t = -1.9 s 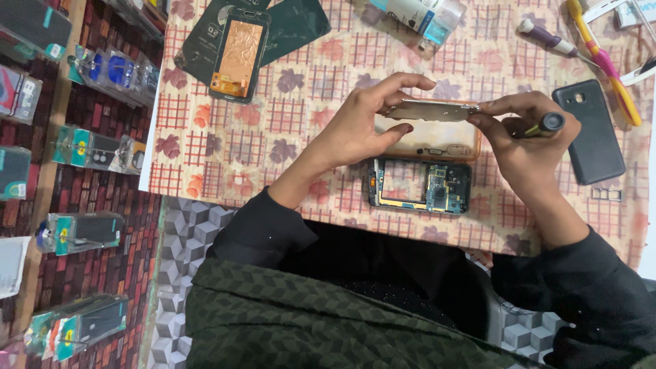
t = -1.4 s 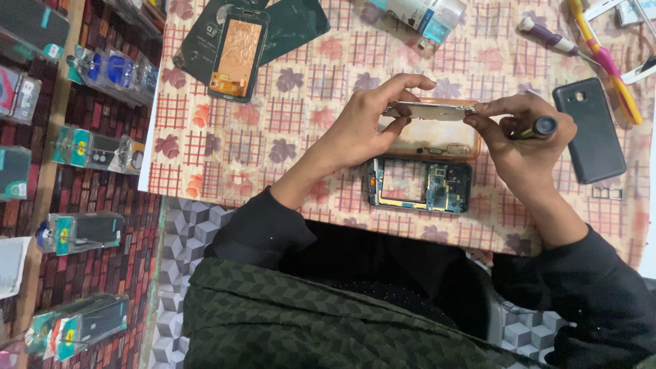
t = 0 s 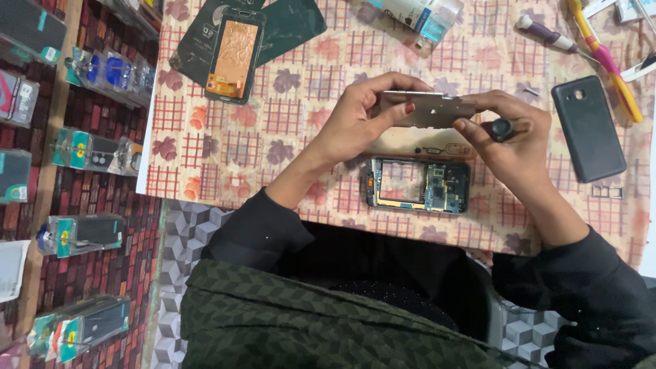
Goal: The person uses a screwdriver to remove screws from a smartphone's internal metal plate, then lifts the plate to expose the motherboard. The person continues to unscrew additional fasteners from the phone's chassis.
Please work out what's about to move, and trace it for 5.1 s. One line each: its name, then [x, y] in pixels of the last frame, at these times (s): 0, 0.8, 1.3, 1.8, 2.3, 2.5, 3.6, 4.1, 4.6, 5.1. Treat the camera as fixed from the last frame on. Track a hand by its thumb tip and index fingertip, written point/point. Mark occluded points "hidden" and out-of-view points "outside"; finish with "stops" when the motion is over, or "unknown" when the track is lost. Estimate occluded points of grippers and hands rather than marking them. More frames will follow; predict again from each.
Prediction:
grey metal phone plate: [426, 110] [422, 114] [437, 131] [450, 134] [438, 136] [435, 137] [425, 166] stops
black and green screwdriver: [498, 131] [520, 117] [542, 118] [551, 124] [537, 126] [536, 128] [512, 140] stops
left hand: [414, 111]/[427, 90] [401, 92]/[427, 84] [395, 88]/[416, 72] [375, 177]/[372, 158] [373, 205]/[366, 167] [372, 204]/[367, 168] [378, 192]/[374, 169] stops
right hand: [456, 123]/[461, 109] [469, 121]/[475, 88] [479, 128]/[485, 107] [501, 133]/[499, 111] [487, 135]/[486, 110] [485, 136]/[485, 111] [470, 172]/[475, 163] [473, 168]/[477, 160] [474, 170]/[477, 162] [471, 174]/[473, 164]

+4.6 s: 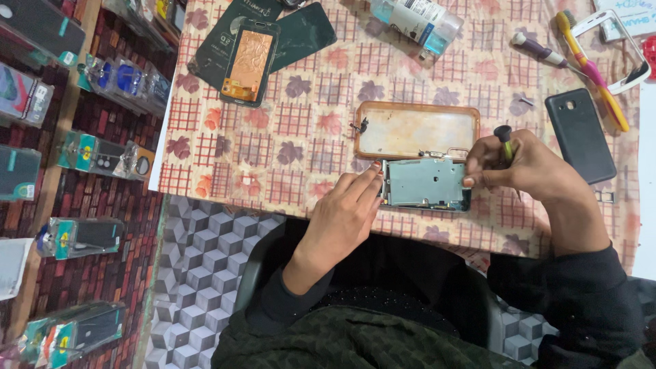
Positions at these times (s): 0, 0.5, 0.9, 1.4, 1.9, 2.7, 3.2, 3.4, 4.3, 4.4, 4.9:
black and green screwdriver: [507, 152] [507, 151] [498, 158] [492, 168] [492, 162] [484, 89] [457, 109] [458, 106] [440, 85] [441, 84] [452, 102]
left hand: [378, 204]/[378, 179] [374, 201]/[377, 179] [368, 202]/[387, 175] [370, 208]/[396, 184] [368, 209]/[392, 186] [388, 209]/[401, 186] [409, 213]/[404, 189] [412, 215]/[406, 189] [409, 217]/[408, 190] [409, 217]/[407, 191] [406, 209]/[396, 197]
right hand: [472, 183]/[474, 175] [469, 186]/[471, 176] [464, 192]/[461, 181] [457, 195]/[455, 182] [455, 183]/[450, 167] [468, 97]/[512, 72] [460, 122]/[489, 90] [454, 125]/[486, 87] [429, 99]/[478, 63] [430, 99]/[479, 63] [441, 120]/[493, 76]

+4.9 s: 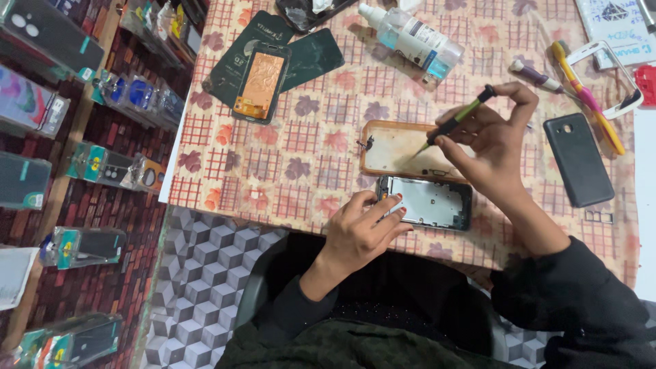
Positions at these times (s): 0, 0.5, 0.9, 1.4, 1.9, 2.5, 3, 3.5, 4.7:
black and green screwdriver: [453, 122] [449, 154] [446, 166] [439, 170] [439, 169] [438, 168] [436, 169] [435, 169] [440, 172]
left hand: [408, 226]/[398, 213] [409, 229]/[394, 221] [409, 228]/[393, 222] [407, 229]/[392, 223] [407, 229]/[390, 223] [407, 229]/[392, 223] [406, 229]/[391, 216] [406, 229]/[398, 199] [407, 230]/[391, 201]
right hand: [442, 139]/[492, 99] [441, 172]/[485, 126] [440, 185]/[481, 144] [433, 187]/[469, 148] [433, 186]/[471, 146] [433, 185]/[469, 145] [430, 186]/[466, 146] [430, 188]/[467, 147] [434, 188]/[473, 151]

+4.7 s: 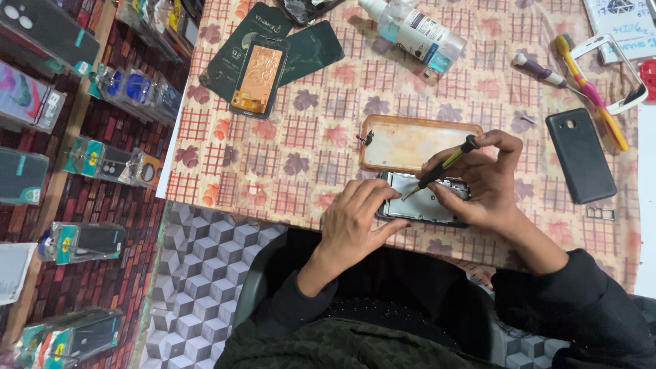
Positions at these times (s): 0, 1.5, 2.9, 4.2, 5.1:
black and green screwdriver: [441, 168] [445, 173] [440, 167] [484, 156] [476, 159]
left hand: [406, 226]/[391, 197] [406, 224]/[395, 205] [406, 224]/[394, 211] [404, 221]/[400, 207] [418, 226]/[414, 198]
right hand: [434, 183]/[474, 147] [437, 189]/[473, 151] [434, 183]/[475, 144] [476, 171]/[531, 136] [467, 172]/[517, 139]

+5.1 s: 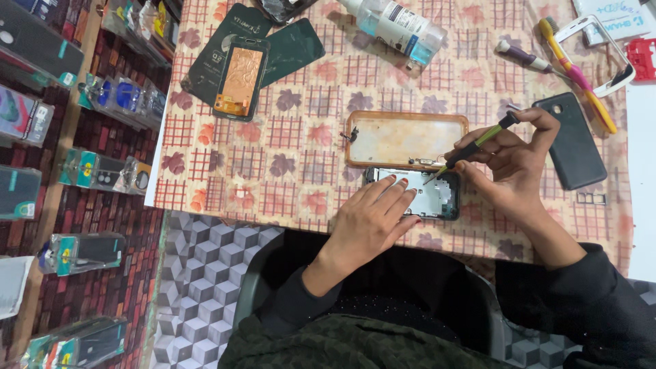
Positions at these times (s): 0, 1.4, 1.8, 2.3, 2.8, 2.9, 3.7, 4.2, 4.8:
black and green screwdriver: [470, 149] [470, 149] [466, 151] [470, 150] [468, 151] [467, 151] [445, 182] [449, 177] [452, 174]
right hand: [462, 162]/[511, 126] [461, 165]/[509, 123] [457, 165]/[502, 125] [461, 165]/[507, 123] [460, 166]/[509, 129] [459, 167]/[506, 126] [437, 197]/[463, 181] [451, 188]/[477, 163] [445, 187]/[467, 166]

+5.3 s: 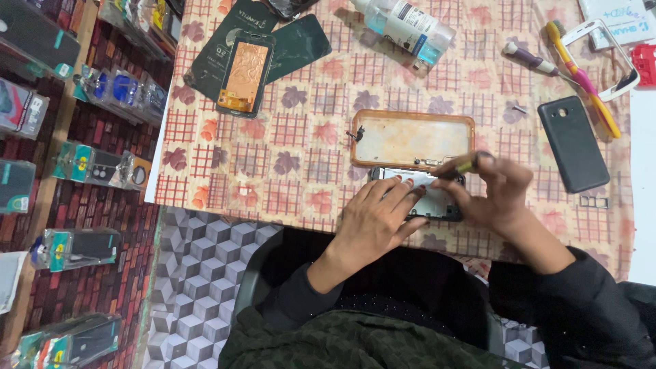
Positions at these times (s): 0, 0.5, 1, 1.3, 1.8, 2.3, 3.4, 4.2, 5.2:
black and green screwdriver: [457, 169] [462, 172] [479, 197] [462, 141] [454, 184] [468, 163] [465, 162] [457, 193] [447, 169]
right hand: [435, 187]/[476, 160] [443, 180]/[491, 155] [452, 204]/[537, 206] [453, 154]/[491, 102] [437, 196]/[479, 178] [457, 176]/[498, 150] [450, 173]/[496, 145] [429, 188]/[480, 181] [446, 187]/[475, 165]

